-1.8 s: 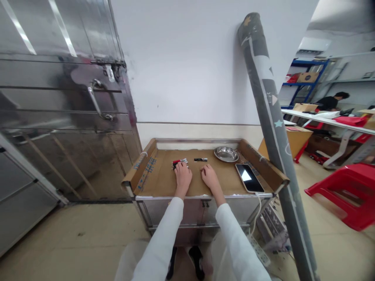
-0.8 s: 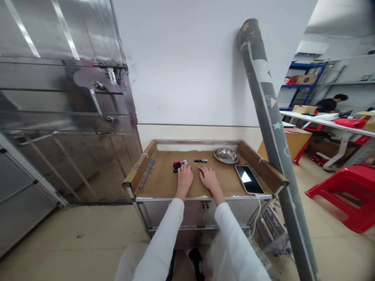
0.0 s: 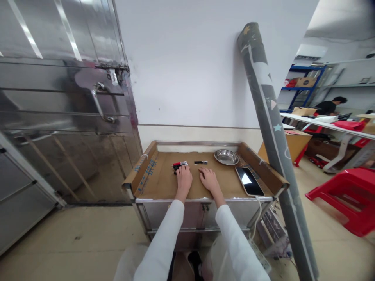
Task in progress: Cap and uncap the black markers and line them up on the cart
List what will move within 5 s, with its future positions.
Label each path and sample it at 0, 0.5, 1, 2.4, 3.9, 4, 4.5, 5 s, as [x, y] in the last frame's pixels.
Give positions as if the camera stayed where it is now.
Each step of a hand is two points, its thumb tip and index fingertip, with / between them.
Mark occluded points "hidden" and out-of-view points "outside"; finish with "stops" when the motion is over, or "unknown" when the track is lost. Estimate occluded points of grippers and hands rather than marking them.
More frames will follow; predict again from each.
black marker: [178, 171] [182, 170] [190, 170] [197, 171] [194, 167] [192, 166] [188, 165] [188, 166]
left hand: [188, 171]/[189, 169] [191, 170]/[193, 169] [192, 173]/[194, 172] [194, 169]/[195, 170] [195, 168]/[195, 164] [193, 167]/[194, 163] [188, 166]/[189, 162] [188, 168]/[190, 165]

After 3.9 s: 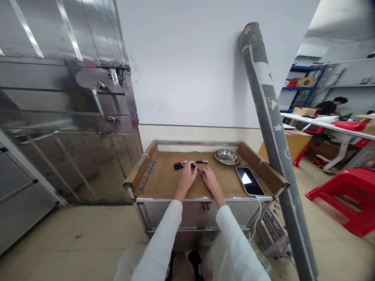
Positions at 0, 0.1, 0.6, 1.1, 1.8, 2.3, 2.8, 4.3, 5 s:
left hand: [195, 167]/[195, 163] [194, 167]/[194, 163] [188, 166]/[189, 162] [188, 167]/[190, 165] [189, 169]/[192, 168] [192, 171]/[195, 171] [193, 171]/[196, 171] [194, 171]/[196, 172] [196, 172]/[199, 170]

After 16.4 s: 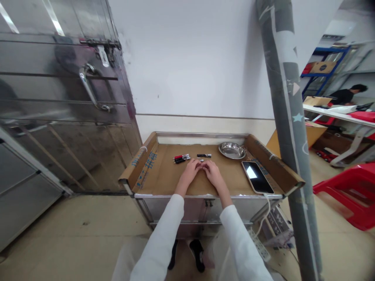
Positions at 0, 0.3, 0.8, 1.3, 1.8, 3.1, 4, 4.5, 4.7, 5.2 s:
black marker: [200, 162] [200, 162] [200, 163] [200, 164] [199, 165] [199, 164] [201, 165] [201, 164] [200, 163] [188, 160]
left hand: [201, 167]/[203, 166] [200, 167]/[202, 167] [197, 166]/[199, 162] [199, 166]/[198, 166] [199, 165]/[199, 166] [199, 165]/[199, 165] [198, 166]/[200, 165] [200, 166]/[202, 165] [199, 165]/[201, 164] [189, 162]/[189, 159]
right hand: [205, 167]/[201, 168] [204, 168]/[201, 168] [205, 168]/[201, 168] [206, 168]/[201, 167] [205, 168]/[202, 168] [206, 168]/[202, 168] [212, 166]/[206, 163] [208, 165]/[203, 159] [208, 165]/[204, 157] [208, 166]/[202, 164]

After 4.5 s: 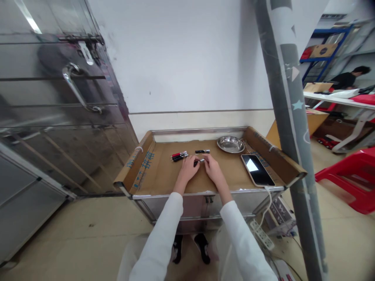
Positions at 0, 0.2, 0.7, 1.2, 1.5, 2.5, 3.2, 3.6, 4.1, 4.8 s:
black marker: [199, 161] [197, 160] [186, 157] [184, 159] [184, 159] [178, 162] stops
left hand: [198, 163]/[200, 162] [197, 162]/[199, 160] [187, 159]/[187, 156] [184, 160]/[183, 157] [186, 160]/[184, 157] [193, 162]/[195, 161] [192, 162]/[194, 160] [193, 162]/[195, 156] [194, 163]/[196, 159] [193, 162]/[196, 159]

